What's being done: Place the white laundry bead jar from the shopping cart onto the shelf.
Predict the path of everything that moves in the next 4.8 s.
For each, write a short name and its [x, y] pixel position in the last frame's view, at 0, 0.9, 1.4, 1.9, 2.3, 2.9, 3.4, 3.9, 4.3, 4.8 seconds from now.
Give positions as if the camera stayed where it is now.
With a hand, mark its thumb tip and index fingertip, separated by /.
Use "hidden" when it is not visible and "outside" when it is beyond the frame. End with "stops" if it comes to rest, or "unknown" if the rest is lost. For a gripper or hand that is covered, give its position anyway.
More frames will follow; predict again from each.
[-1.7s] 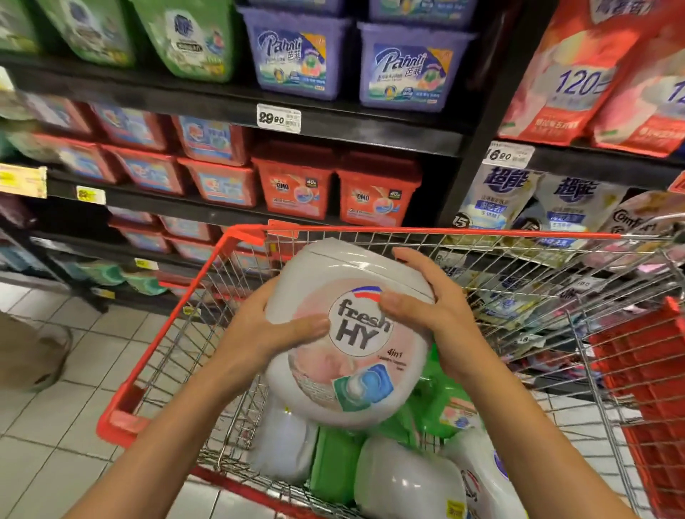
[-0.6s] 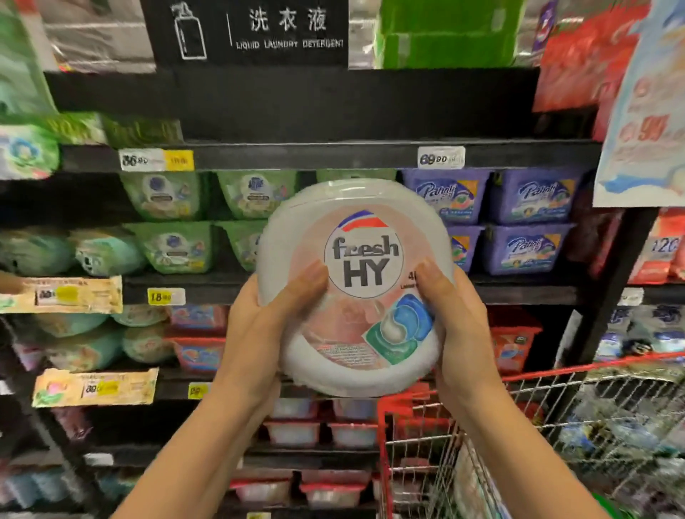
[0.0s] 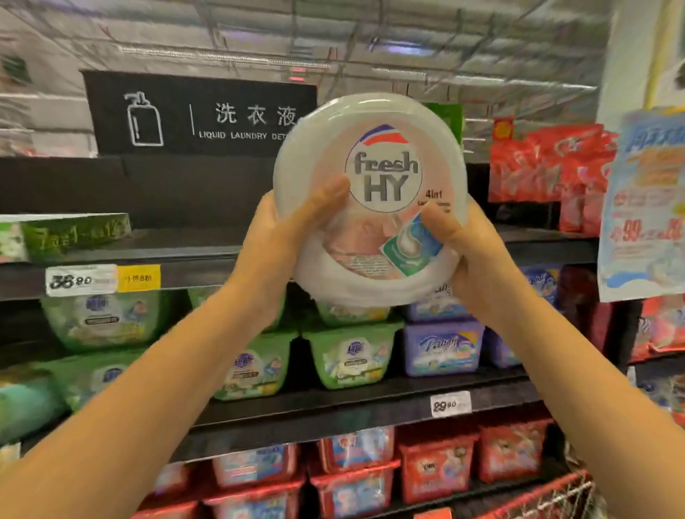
white Fresh HY laundry bead jar: [370, 199] [419, 192] [441, 194] [442, 196] [437, 196] [443, 192] stops
left hand: [344, 187]/[348, 179] [414, 185]/[397, 186] [441, 190]/[422, 194] [435, 205]/[412, 192] [427, 203]/[406, 200] [457, 166]/[461, 170] [594, 350]/[605, 352] outside outside outside
right hand: [413, 215]/[404, 199] [442, 199]/[442, 188] [461, 200]/[457, 191] [458, 201]/[466, 193] [452, 200]/[466, 192] [510, 189]/[506, 186] outside outside outside outside

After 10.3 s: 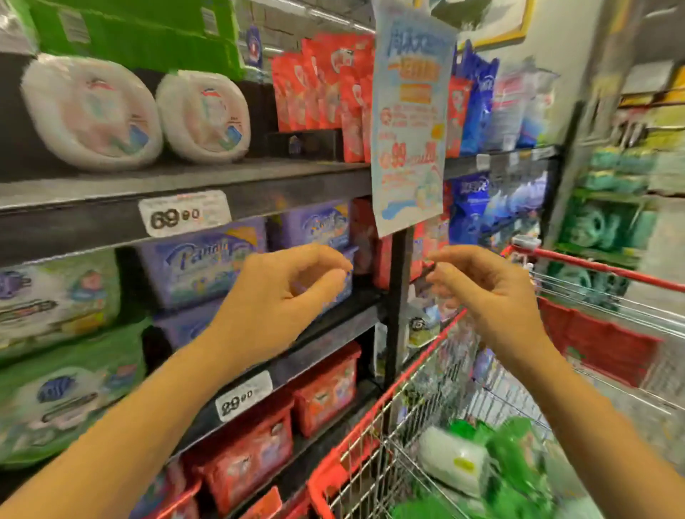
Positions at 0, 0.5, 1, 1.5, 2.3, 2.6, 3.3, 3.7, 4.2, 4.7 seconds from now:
white Fresh HY laundry bead jar: [567, 476] [567, 476] [567, 476] [613, 515] [595, 407] [596, 409] [499, 431] [346, 494] [118, 467] [62, 61]
left hand: [351, 281]/[358, 281] [520, 415]/[530, 408] [566, 487]/[559, 498] [580, 506]/[582, 514] [600, 449]/[539, 433] [559, 405]/[514, 392] [481, 423]/[416, 414] [319, 495]/[247, 456] outside outside
right hand: [442, 276]/[439, 270] [602, 399]/[593, 393] [599, 461]/[606, 460] [576, 490]/[586, 494] [605, 412]/[602, 383] [610, 408]/[591, 381] [517, 397]/[487, 385] [389, 443]/[367, 413] [226, 377]/[221, 337] [187, 20]/[155, 42]

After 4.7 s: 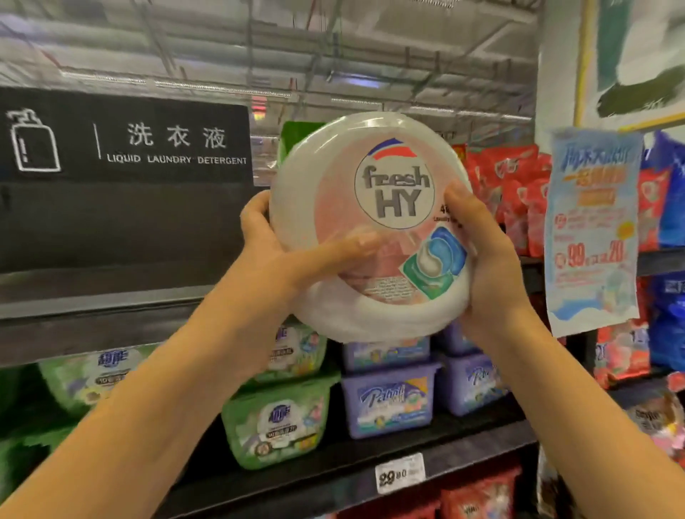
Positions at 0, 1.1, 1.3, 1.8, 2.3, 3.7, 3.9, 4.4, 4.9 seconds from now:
white Fresh HY laundry bead jar: [372, 226] [408, 218] [404, 219] [401, 219] [407, 220] stops
left hand: [363, 253]/[293, 185] [407, 226]/[365, 208] [399, 227]/[365, 212] [393, 227]/[364, 218] [384, 212]/[383, 214] outside outside outside outside
right hand: [438, 200]/[406, 203] [429, 209]/[435, 206] [423, 210]/[436, 209] [420, 212]/[429, 213] [444, 207]/[440, 207] outside outside outside outside

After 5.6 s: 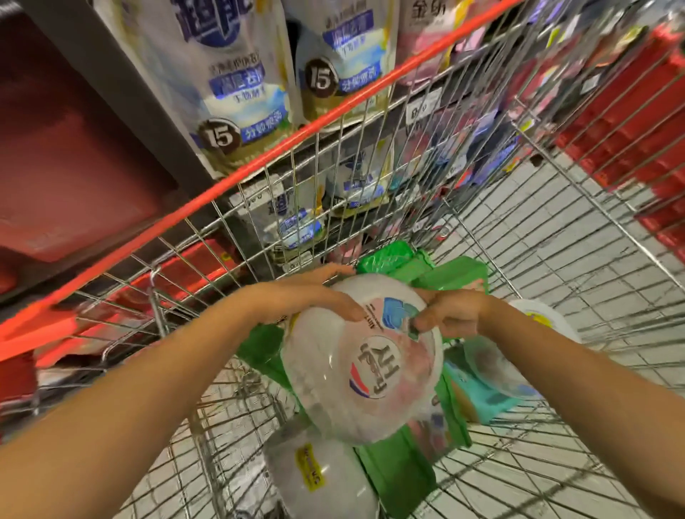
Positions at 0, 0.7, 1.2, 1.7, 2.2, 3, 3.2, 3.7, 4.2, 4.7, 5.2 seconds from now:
white Fresh HY laundry bead jar: [362, 357] [310, 234] hidden hidden hidden hidden hidden hidden hidden hidden hidden
left hand: [360, 314]/[364, 271] [194, 302]/[218, 251] unknown
right hand: [410, 338]/[368, 303] [384, 270]/[348, 231] unknown

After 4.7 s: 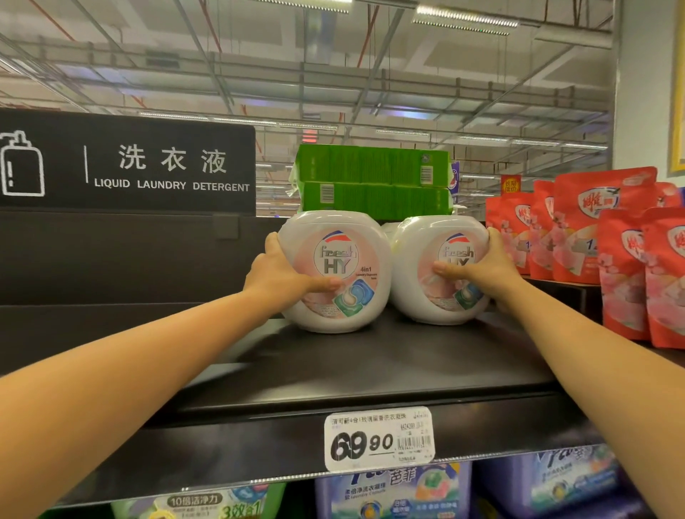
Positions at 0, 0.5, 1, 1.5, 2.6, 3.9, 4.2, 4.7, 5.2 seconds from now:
white Fresh HY laundry bead jar: [441, 270] [442, 269] [441, 270] [457, 314] hidden hidden hidden hidden hidden
white Fresh HY laundry bead jar: [334, 272] [335, 270] [334, 269] [319, 313] hidden hidden hidden hidden hidden
left hand: [341, 280]/[291, 243] [343, 280]/[286, 249] [328, 267]/[277, 240] [483, 380]/[487, 369] unknown
right hand: [432, 267]/[475, 233] [435, 264]/[483, 238] [435, 262]/[482, 234] [617, 439]/[619, 407] unknown

